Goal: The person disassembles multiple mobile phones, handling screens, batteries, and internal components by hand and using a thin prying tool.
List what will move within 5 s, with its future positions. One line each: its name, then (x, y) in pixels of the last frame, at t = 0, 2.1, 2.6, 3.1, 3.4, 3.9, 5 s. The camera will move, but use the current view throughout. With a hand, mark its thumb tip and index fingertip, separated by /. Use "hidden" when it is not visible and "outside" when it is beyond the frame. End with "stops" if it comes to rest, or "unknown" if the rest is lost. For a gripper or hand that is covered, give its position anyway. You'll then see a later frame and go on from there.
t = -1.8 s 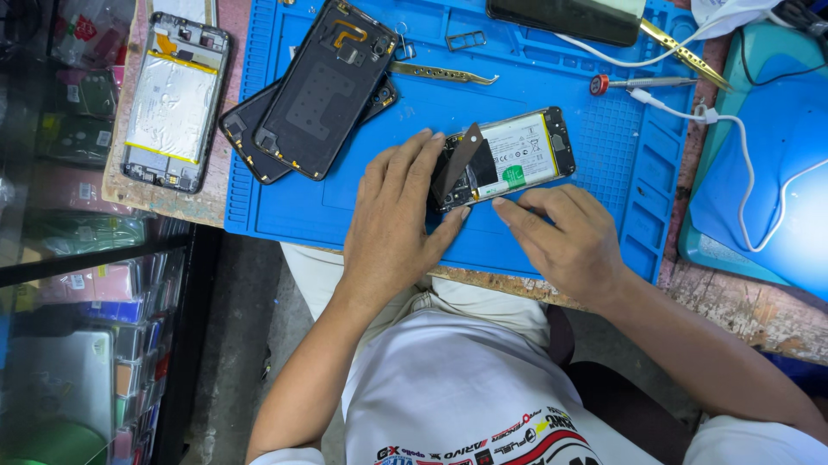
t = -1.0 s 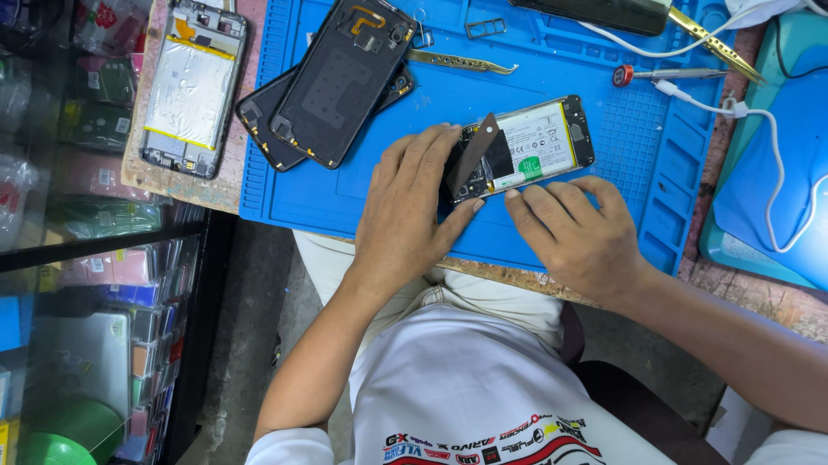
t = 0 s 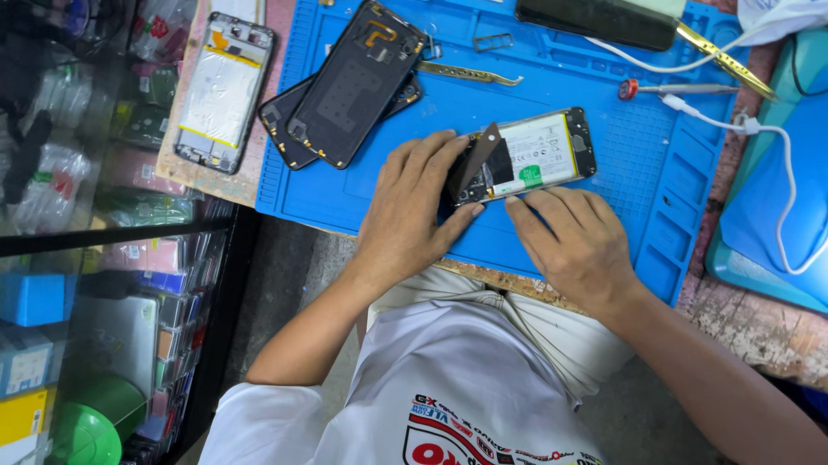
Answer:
opened phone with white battery and green sticker: (517, 158) (516, 153) (516, 153) (516, 153) (522, 148) (544, 145) (556, 148)
right hand: (520, 220)/(512, 202) (516, 215)/(512, 200) (515, 215)/(510, 200) (513, 213)/(510, 198) (518, 213)/(515, 197) (642, 29)/(649, 22) (626, 65)/(631, 53)

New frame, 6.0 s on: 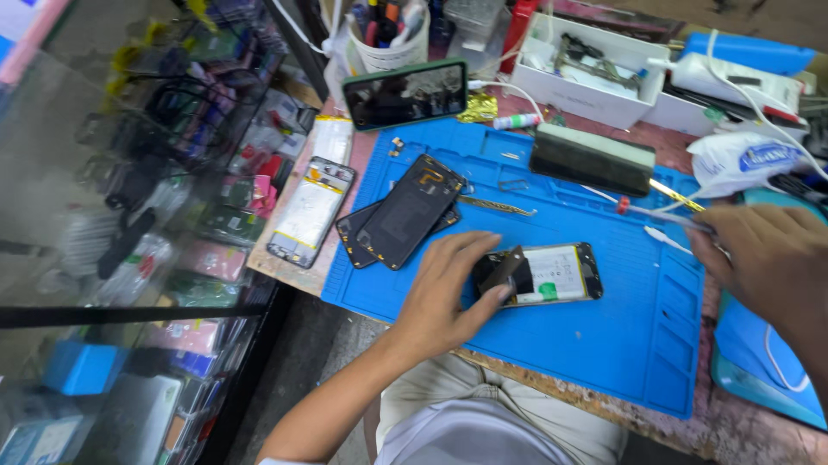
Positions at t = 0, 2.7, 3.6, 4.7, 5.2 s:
opened phone with white battery and green sticker: (538, 274) (539, 277) (539, 277) (530, 267) (567, 271)
silver screwdriver with red cap: (666, 217) (446, 159) (460, 158) stops
gray-handled prying knife: hidden hidden (657, 380) (624, 331) (667, 320)
left hand: (509, 294)/(497, 231) (443, 158)/(438, 154) (529, 200)/(535, 183) (508, 291)/(510, 254) (540, 275)/(539, 254)
right hand: (687, 235)/(699, 227) (621, 339)/(652, 320) (629, 362)/(638, 332) (578, 298)/(577, 278) (615, 288)/(614, 266)

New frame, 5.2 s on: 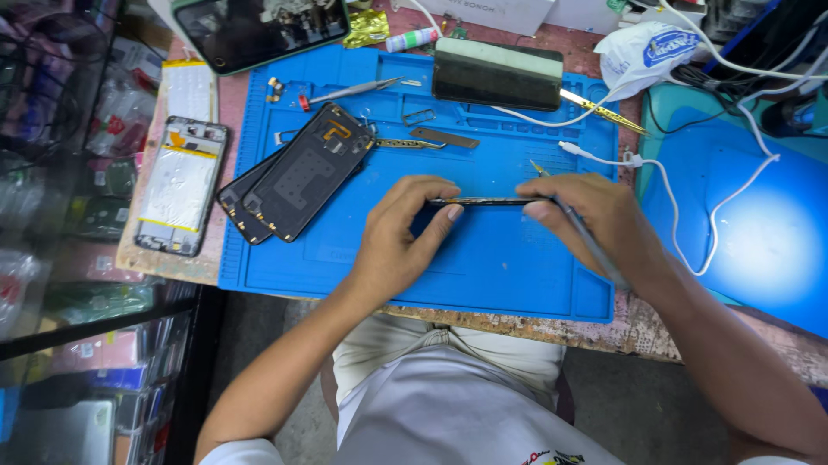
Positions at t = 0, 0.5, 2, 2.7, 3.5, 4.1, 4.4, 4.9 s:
opened phone with white battery and green sticker: (485, 201) (493, 202) (481, 202) (470, 199) (467, 201) (480, 223) (480, 243) (468, 245)
gray-handled prying knife: (582, 232) (608, 183) (583, 187) (582, 167) (553, 148) (635, 152) (567, 208) (548, 213)
left hand: (458, 211)/(454, 189) (450, 211)/(449, 191) (448, 214)/(447, 194) (415, 204)/(426, 187) (412, 198)/(423, 185) (425, 250)/(426, 231) (419, 296)/(442, 267) (328, 190)/(279, 132)
right hand: (532, 210)/(529, 187) (520, 201)/(519, 191) (499, 203)/(504, 195) (497, 194)/(504, 190) (492, 177)/(501, 179) (596, 175)/(602, 199) (571, 228)/(601, 223) (555, 370)/(564, 334)

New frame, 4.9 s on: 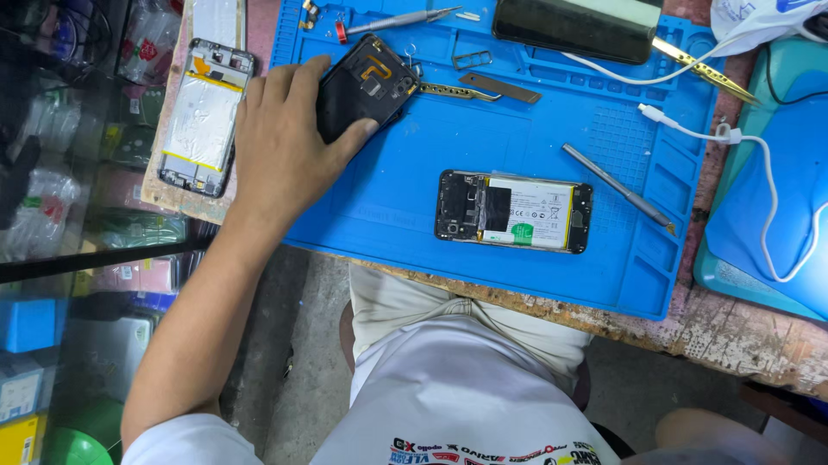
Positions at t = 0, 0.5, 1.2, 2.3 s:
black phone back cover with orange flex cable: (343, 103) (353, 116) (493, 204) (522, 224)
left hand: (368, 130)/(320, 56) (371, 126)/(331, 50) (467, 214)/(478, 211) (497, 205)/(501, 186)
right hand: (597, 358)/(614, 322) (606, 409)/(598, 344) (550, 279)/(569, 205) (549, 263)/(583, 237)

